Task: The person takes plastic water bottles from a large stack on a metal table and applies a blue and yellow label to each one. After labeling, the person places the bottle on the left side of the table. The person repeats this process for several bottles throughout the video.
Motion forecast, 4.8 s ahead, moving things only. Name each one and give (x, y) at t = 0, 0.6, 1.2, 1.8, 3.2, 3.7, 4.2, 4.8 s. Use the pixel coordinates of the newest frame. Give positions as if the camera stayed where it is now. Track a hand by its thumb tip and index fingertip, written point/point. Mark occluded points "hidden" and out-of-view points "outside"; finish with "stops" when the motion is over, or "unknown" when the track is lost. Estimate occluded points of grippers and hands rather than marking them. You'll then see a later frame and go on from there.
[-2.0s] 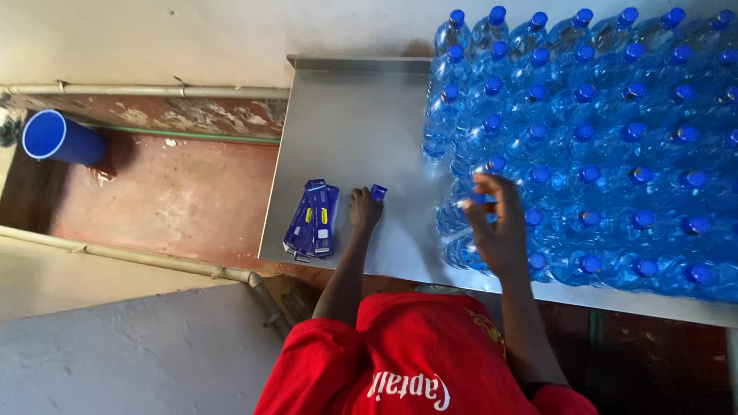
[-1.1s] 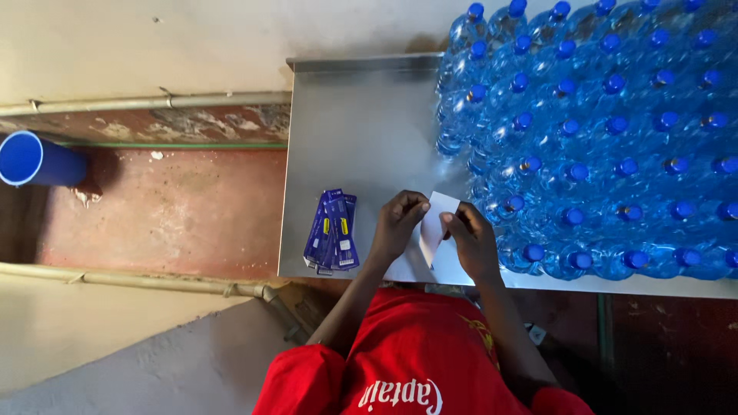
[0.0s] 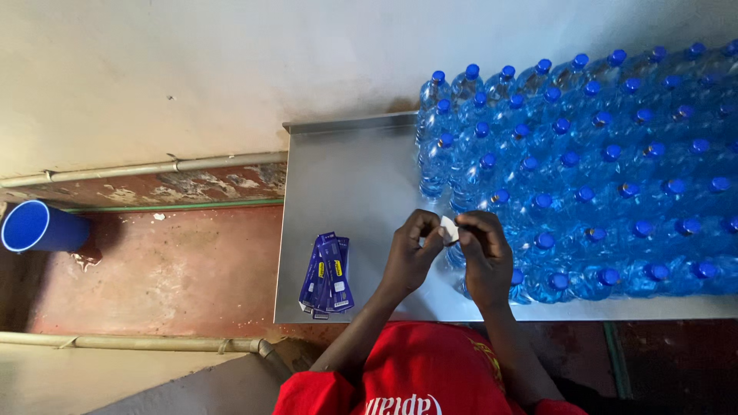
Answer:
clear water bottle with blue cap: (475, 237) (475, 237) (475, 237) hidden (424, 244) (411, 234) stops
blue and yellow label: (449, 232) (375, 178) (435, 222) (447, 239) (462, 202) (431, 224) (427, 247) (424, 251)
white label backing strip: hidden (413, 239) (399, 266) (385, 295) stops
left hand: (444, 231)/(444, 235) (342, 160)/(350, 170) (425, 220)/(427, 216) (451, 224)/(451, 222) (444, 234)/(416, 228) (419, 237)/(418, 230) (416, 252)/(415, 246) (395, 257)/(395, 255)
right hand: (466, 234)/(462, 222) (427, 257)/(429, 249) (437, 228)/(433, 227) (455, 232)/(449, 228) (516, 260)/(495, 240) (421, 279)/(421, 247) (441, 238)/(447, 225) (453, 234)/(457, 237)

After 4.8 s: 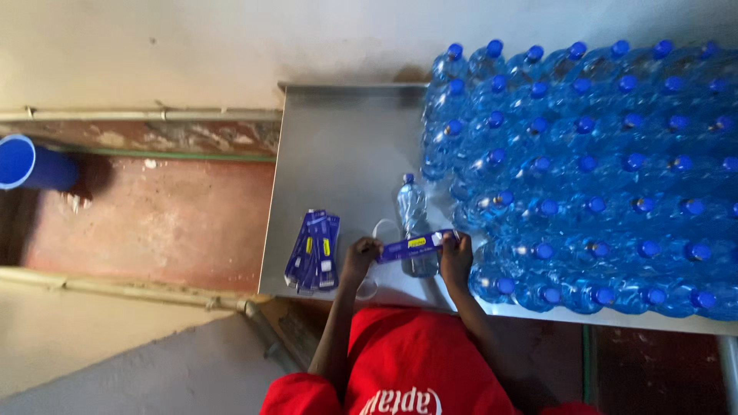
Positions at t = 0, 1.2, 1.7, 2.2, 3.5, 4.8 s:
clear water bottle with blue cap: (415, 226) (415, 226) (415, 226) (415, 226) (385, 232) (402, 221)
blue and yellow label: (415, 244) (396, 252) (398, 254) (398, 254) (385, 250) (401, 249)
left hand: (385, 248)/(385, 245) (369, 244)/(367, 250) (373, 245)/(370, 252) (373, 243)/(371, 249) (387, 265)/(387, 259) (384, 232)/(388, 235)
right hand: (448, 231)/(451, 234) (422, 236)/(422, 244) (428, 242)/(430, 250) (426, 238)/(428, 248) (389, 253)/(389, 246) (404, 216)/(392, 221)

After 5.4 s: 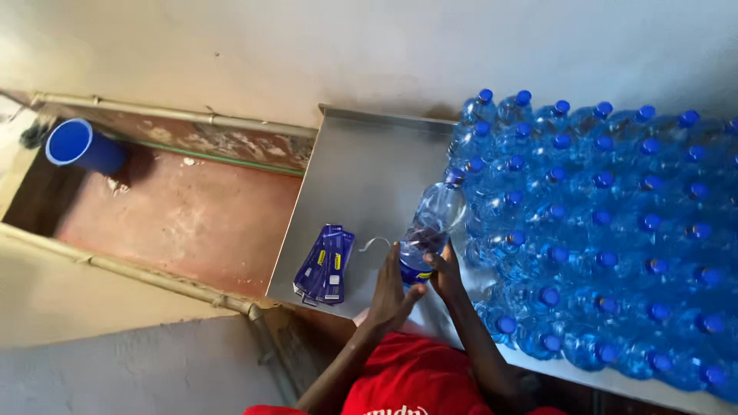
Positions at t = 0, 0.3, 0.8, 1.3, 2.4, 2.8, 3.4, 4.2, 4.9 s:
clear water bottle with blue cap: (429, 228) (408, 260) (350, 156) (335, 114) stops
blue and yellow label: (417, 269) (397, 301) (370, 208) (348, 129) stops
blue and yellow label: hidden hidden hidden hidden (337, 268) (341, 266) (379, 244) (401, 273) (395, 233)
left hand: (423, 289)/(404, 250) (400, 272)/(389, 231) (369, 145)/(336, 121) (350, 96)/(313, 78) (342, 243)/(328, 242) (332, 239)/(317, 233) (382, 222)/(386, 219) (403, 251)/(402, 258) (376, 218)/(378, 223)
right hand: (418, 260)/(433, 223) (398, 285)/(401, 263) (404, 276)/(424, 245) (399, 272)/(417, 245) (322, 276)/(337, 277) (348, 274)/(346, 268) (379, 265)/(382, 256) (414, 250)/(409, 255) (420, 262)/(428, 253)

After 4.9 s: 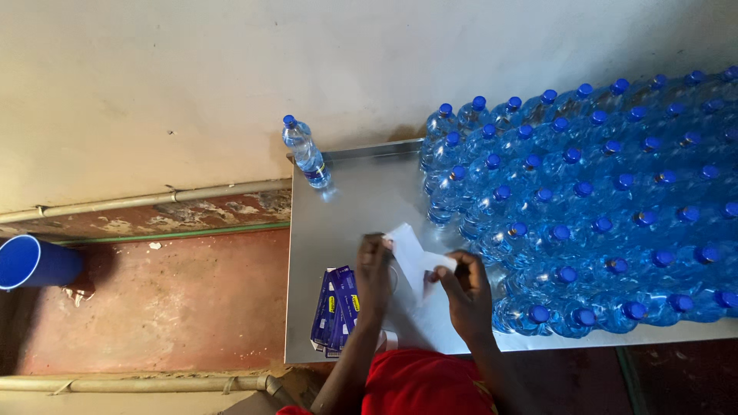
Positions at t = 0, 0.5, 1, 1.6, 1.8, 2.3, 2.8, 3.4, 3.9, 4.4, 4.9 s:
clear water bottle with blue cap: (445, 196) (445, 196) (445, 196) (445, 196) (445, 196) (445, 196) (451, 192) (435, 253) (430, 249) stops
blue and yellow label: (408, 256) (426, 258) (435, 287) (639, 263) (476, 281) (457, 254) (451, 276) (425, 250) (422, 270) stops
white label backing strip: (438, 264) hidden hidden (388, 294) (393, 314) stops
left hand: (386, 246)/(389, 251) (420, 249)/(421, 245) (430, 257)/(431, 260) (420, 328)/(423, 324) (464, 305)/(455, 264) (437, 247)/(442, 235) (474, 205)/(445, 183) (427, 267)/(415, 255) (411, 261)/(406, 273) (417, 260)/(411, 270) (407, 258)/(407, 266)
right hand: (440, 277)/(444, 266) (443, 276)/(444, 263) (446, 271)/(439, 272) (644, 289)/(652, 279) (487, 293)/(487, 274) (481, 282)/(503, 264) (480, 299)/(483, 294) (445, 255)/(446, 256) (442, 271)/(441, 273) (445, 270)/(445, 272) (441, 271)/(440, 268)

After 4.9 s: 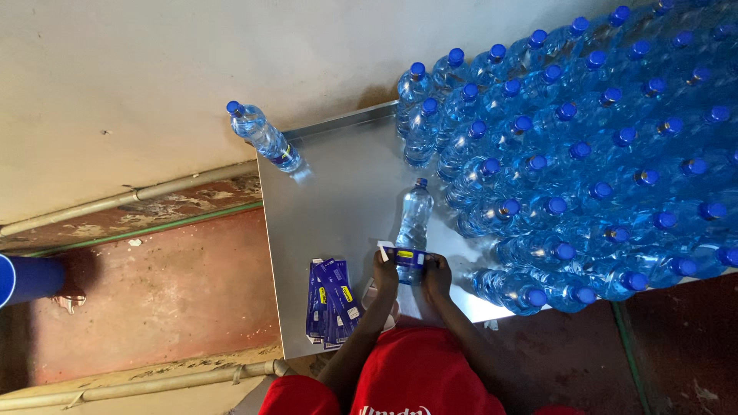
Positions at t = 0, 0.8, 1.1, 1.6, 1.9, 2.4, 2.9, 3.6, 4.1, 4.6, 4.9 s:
clear water bottle with blue cap: (413, 229) (419, 234) (404, 236) (393, 223) (369, 195) (290, 131) stops
blue and yellow label: (406, 256) (412, 256) (408, 265) (402, 261) (378, 234) (339, 191) (302, 150) stops
blue and yellow label: hidden hidden hidden hidden hidden (344, 296) (347, 292) (401, 232) (419, 262) (420, 219) (435, 219)
left hand: (390, 241)/(392, 249) (397, 244)/(393, 249) (384, 256)/(391, 261) (409, 259)/(394, 228) (375, 211)/(350, 172) (305, 118)/(252, 116) (312, 157)/(279, 147) (404, 232)/(403, 231) (417, 241)/(417, 242) (412, 222)/(413, 224) (417, 216)/(419, 221)
right hand: (428, 250)/(426, 246) (403, 214)/(428, 218) (393, 222)/(396, 219) (383, 228)/(383, 195) (355, 211)/(367, 169) (321, 294)/(342, 284) (340, 287)/(345, 274) (427, 226)/(422, 227) (430, 233)/(425, 235) (428, 230)/(438, 210) (452, 223)/(456, 213)

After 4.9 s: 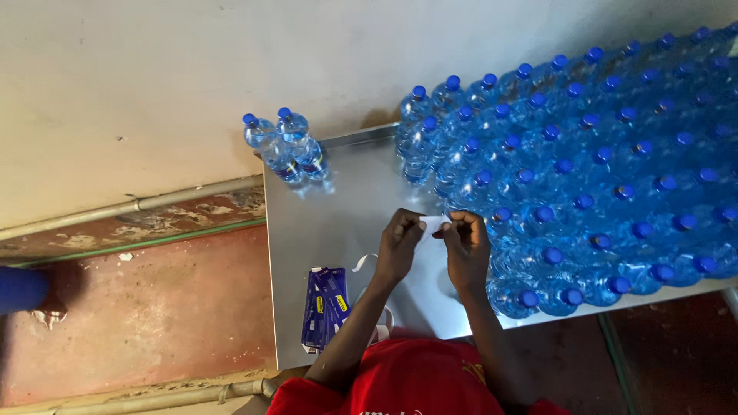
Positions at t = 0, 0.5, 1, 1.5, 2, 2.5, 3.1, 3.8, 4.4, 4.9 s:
clear water bottle with blue cap: (489, 224) (489, 224) (489, 224) (489, 224) (489, 224) (477, 229) (412, 243) (421, 247) stops
blue and yellow label: (434, 225) (421, 198) (441, 258) (586, 249) (428, 241) (463, 254) (431, 251) (408, 262) (417, 271) (416, 272)
white label backing strip: hidden (452, 305) (421, 300) (384, 293) (384, 293) (384, 293) hidden hidden hidden hidden
left hand: (417, 221)/(419, 226) (411, 194)/(414, 187) (452, 243)/(452, 244) (405, 281)/(400, 260) (433, 250)/(430, 241) (472, 253)/(459, 224) (430, 232)/(408, 226) (400, 250)/(401, 256) (404, 250)/(396, 261) (405, 253)/(398, 263)
right hand: (450, 229)/(453, 220) (438, 303)/(443, 304) (456, 253)/(451, 252) (599, 279)/(595, 281) (438, 288)/(432, 260) (504, 272)/(507, 269) (447, 252)/(448, 253) (425, 268)/(426, 272) (438, 273)/(438, 278) (434, 271)/(432, 276)

